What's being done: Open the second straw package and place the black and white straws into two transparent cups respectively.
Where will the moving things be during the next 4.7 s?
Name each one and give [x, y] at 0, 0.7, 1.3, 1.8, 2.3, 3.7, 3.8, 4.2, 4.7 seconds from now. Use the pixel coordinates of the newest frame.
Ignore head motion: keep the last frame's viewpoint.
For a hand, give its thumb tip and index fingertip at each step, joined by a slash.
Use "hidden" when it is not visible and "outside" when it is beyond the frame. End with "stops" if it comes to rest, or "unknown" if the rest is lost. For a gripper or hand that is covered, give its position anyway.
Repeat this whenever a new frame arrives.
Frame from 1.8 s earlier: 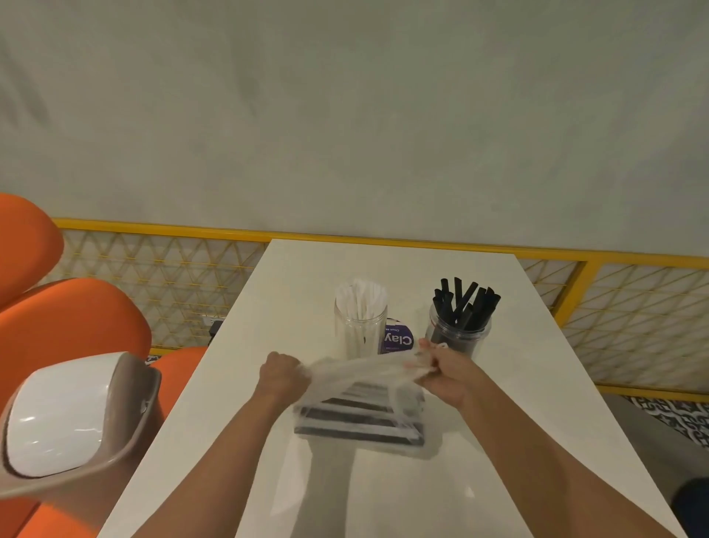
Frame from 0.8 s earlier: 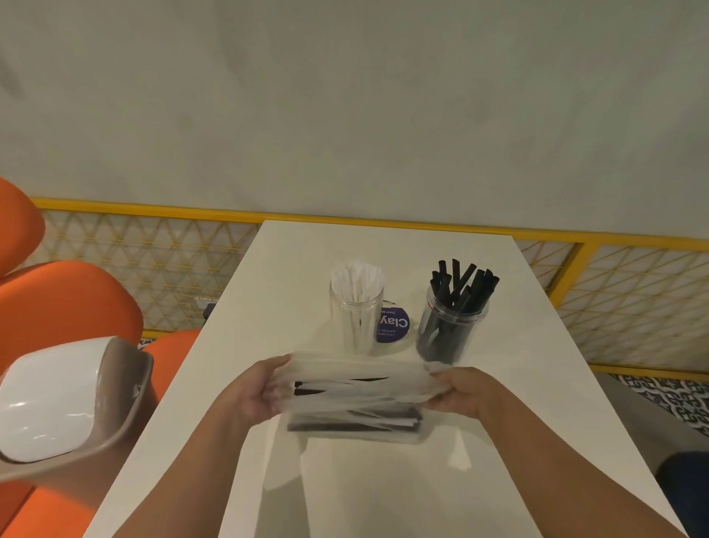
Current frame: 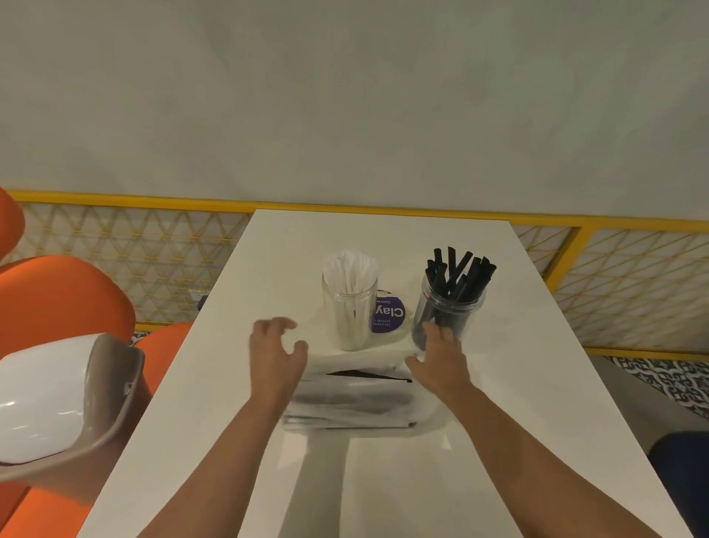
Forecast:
translucent plastic straw bag: [352, 395] [365, 401] [369, 404] [370, 408] [372, 414] [375, 409] stops
bunch of black and white straws: hidden [370, 387] [376, 400] [374, 400] [363, 367] [367, 335] [365, 334] [350, 325] [321, 314]
few white straws: hidden hidden hidden hidden hidden hidden hidden [375, 325] [387, 243]
left hand: [297, 344]/[295, 328] [369, 419]/[371, 386] [372, 416]/[374, 384] [371, 420]/[365, 396] [373, 385]/[372, 378] [388, 325]/[395, 326] [388, 324]/[395, 326] [373, 313]/[383, 315] [343, 299]/[349, 302]
right hand: [409, 353]/[423, 323] [390, 419]/[386, 364] [404, 414]/[403, 358] [409, 419]/[404, 369] [410, 396]/[406, 366] [382, 279]/[380, 286] [382, 275]/[379, 286] [384, 268]/[375, 274] [402, 197]/[392, 197]

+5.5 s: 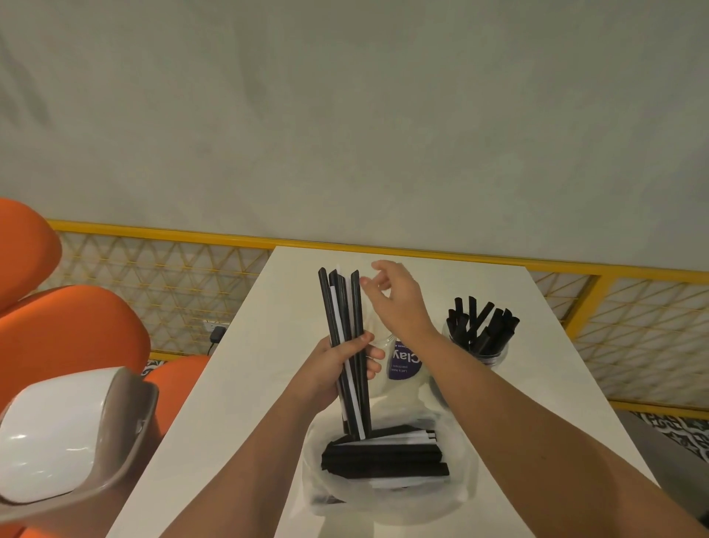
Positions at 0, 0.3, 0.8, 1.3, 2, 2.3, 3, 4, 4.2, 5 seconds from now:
bunch of black and white straws: [348, 354] [360, 350] [367, 351] [376, 350] [365, 355] [375, 344] [378, 341] [323, 335] [323, 335] [341, 335]
few black straws: hidden hidden [410, 330] [424, 328] [483, 242] [504, 260] hidden hidden hidden hidden
left hand: [370, 336]/[378, 341] [376, 325]/[389, 336] [391, 337]/[385, 346] [400, 340]/[399, 347] [390, 342]/[383, 352] [399, 328]/[391, 340] [398, 313]/[402, 331] [334, 312]/[341, 320] [335, 305]/[339, 325] [331, 296]/[360, 326]
right hand: [363, 276]/[370, 264] [369, 281]/[371, 295] [365, 284]/[370, 286] [382, 275]/[386, 280] [510, 185]/[505, 187] [506, 207]/[503, 200] [491, 269]/[484, 273] [411, 247]/[402, 249] [411, 239]/[403, 242] [371, 274]/[370, 259]

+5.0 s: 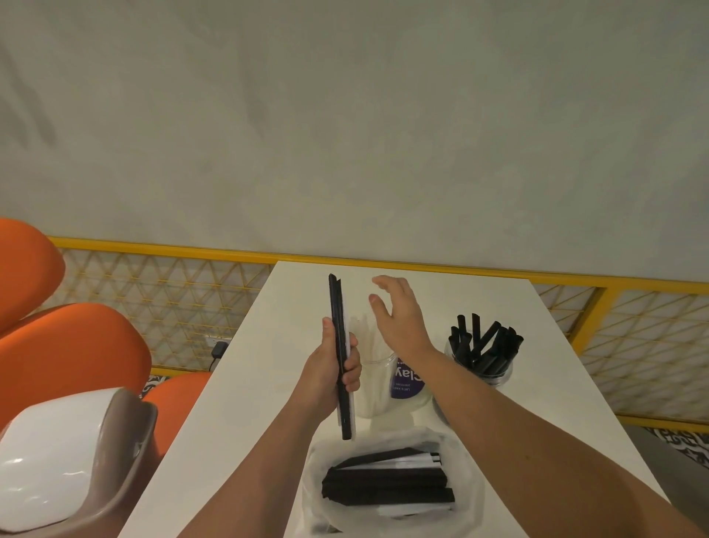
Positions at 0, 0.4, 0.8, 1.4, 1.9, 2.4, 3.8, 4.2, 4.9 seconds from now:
bunch of black and white straws: [341, 356] [357, 359] [375, 360] [387, 359] [389, 357] [400, 345] hidden hidden hidden
bunch of black and white straws: hidden hidden hidden hidden hidden hidden [387, 485] [387, 469] [382, 460]
few black straws: hidden hidden [437, 349] [496, 280] [490, 330] hidden hidden hidden hidden
left hand: [331, 316]/[361, 347] [366, 321]/[377, 348] [392, 326]/[389, 356] [405, 338]/[400, 365] [406, 328]/[408, 359] [406, 327]/[418, 345] [364, 364]/[369, 358] [389, 476]/[385, 450] [389, 468]/[365, 440]
right hand: [372, 293]/[370, 278] [366, 297]/[374, 291] [384, 278]/[383, 285] [528, 214]/[525, 217] [492, 281]/[495, 284] [410, 294]/[406, 297] [387, 338]/[381, 336] [406, 464]/[399, 447] [406, 486]/[400, 421]

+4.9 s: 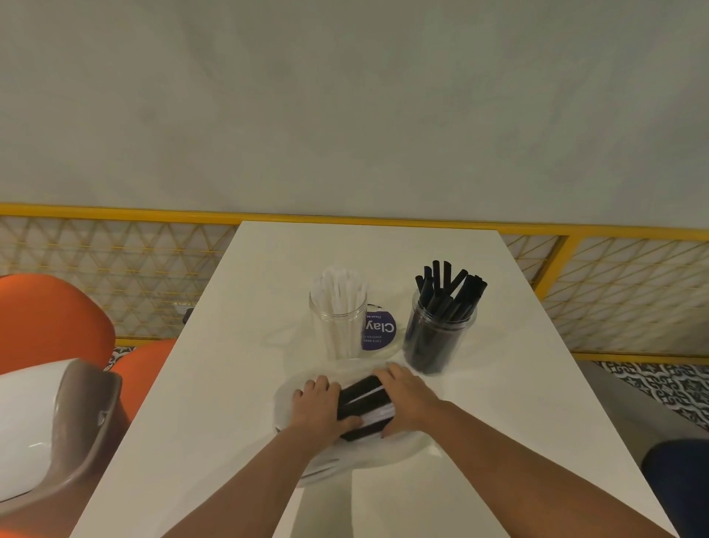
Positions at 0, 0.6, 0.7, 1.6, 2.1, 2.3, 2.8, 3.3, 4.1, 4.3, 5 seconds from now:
bunch of black and white straws: [352, 407] [353, 414] [353, 413] [359, 338] [351, 323] [357, 323] [360, 325] [357, 321] [357, 313] stops
few black straws: hidden hidden hidden hidden [400, 311] [403, 311] [398, 303] [440, 228] [449, 280] hidden hidden
left hand: [361, 414]/[338, 390] [346, 418]/[342, 403] [346, 415]/[343, 403] [381, 328]/[384, 330] [372, 308]/[381, 316] [376, 313]/[377, 325] [384, 321]/[375, 319] [378, 317]/[373, 316] [378, 299]/[372, 317] [378, 296]/[373, 317] [372, 298]/[386, 304]
right hand: [377, 429]/[371, 370] [395, 422]/[393, 366] [394, 422]/[391, 370] [378, 273]/[377, 285] [396, 242]/[387, 249] [350, 266]/[362, 270] [363, 268]/[370, 278] [457, 174]/[449, 172] [455, 253]/[454, 232] [445, 261]/[444, 266] [362, 262]/[352, 277]

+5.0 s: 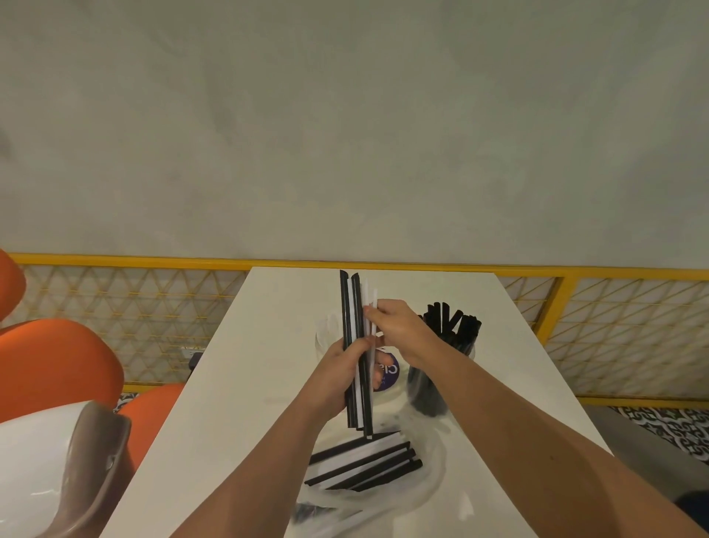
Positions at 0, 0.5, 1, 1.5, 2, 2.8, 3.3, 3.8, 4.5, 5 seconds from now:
bunch of black and white straws: [358, 353] [345, 348] [341, 349] [332, 350] [329, 354] [291, 357] [292, 349] [296, 348] [299, 344] [317, 340]
few white straws: hidden [383, 328] [376, 328] [381, 341] [380, 320] [379, 271] [361, 276] [346, 269] [342, 338] hidden
left hand: [373, 338]/[387, 344] [363, 336]/[367, 336] [366, 340]/[359, 341] [353, 341]/[347, 344] [352, 347]/[346, 347] [313, 346]/[303, 357] [314, 335]/[306, 348] [317, 335]/[311, 347] [321, 331]/[313, 345] [327, 316]/[336, 337]
right hand: [364, 305]/[355, 318] [382, 280]/[374, 287] [342, 312]/[353, 310] [335, 321]/[342, 323] [337, 300]/[347, 299] [379, 229]/[377, 236] [362, 237]/[355, 244] [334, 247]/[328, 256] [341, 295]/[340, 296] [320, 285]/[317, 292]

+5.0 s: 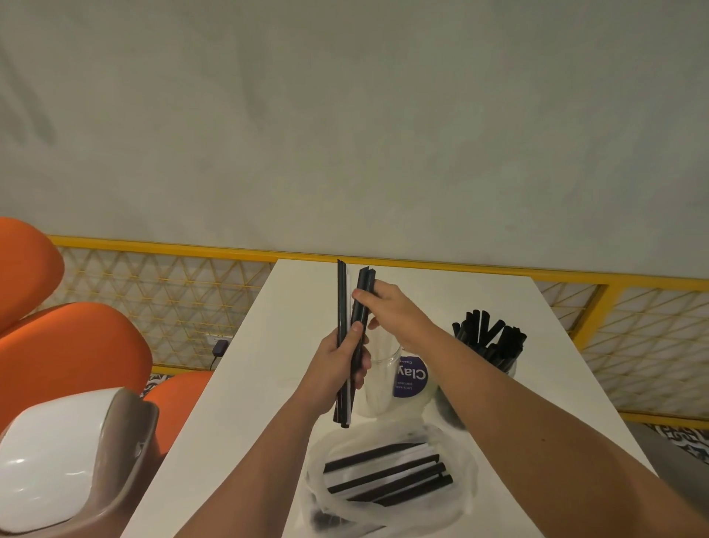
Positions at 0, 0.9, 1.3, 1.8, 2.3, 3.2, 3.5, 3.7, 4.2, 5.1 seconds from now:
bunch of black and white straws: [349, 345] [403, 334] [406, 335] [404, 337] [409, 332] [408, 338] [414, 332] [406, 316] [399, 327] hidden
few black straws: hidden [503, 288] [493, 323] hidden hidden hidden hidden hidden hidden hidden
left hand: [361, 321]/[370, 343] [421, 319]/[436, 332] [424, 321]/[440, 335] [425, 323]/[438, 340] [426, 316]/[423, 341] [414, 326]/[423, 346] [418, 329]/[431, 341] [391, 320]/[401, 319] [362, 331]/[347, 312] [401, 486]/[378, 446]
right hand: [354, 287]/[349, 294] [517, 242]/[526, 215] [492, 294]/[505, 263] [442, 282]/[436, 277] [418, 278]/[423, 276] [482, 317]/[480, 323] [417, 295]/[408, 289] [416, 279]/[405, 282] [398, 299]/[396, 267] [407, 486]/[396, 441]

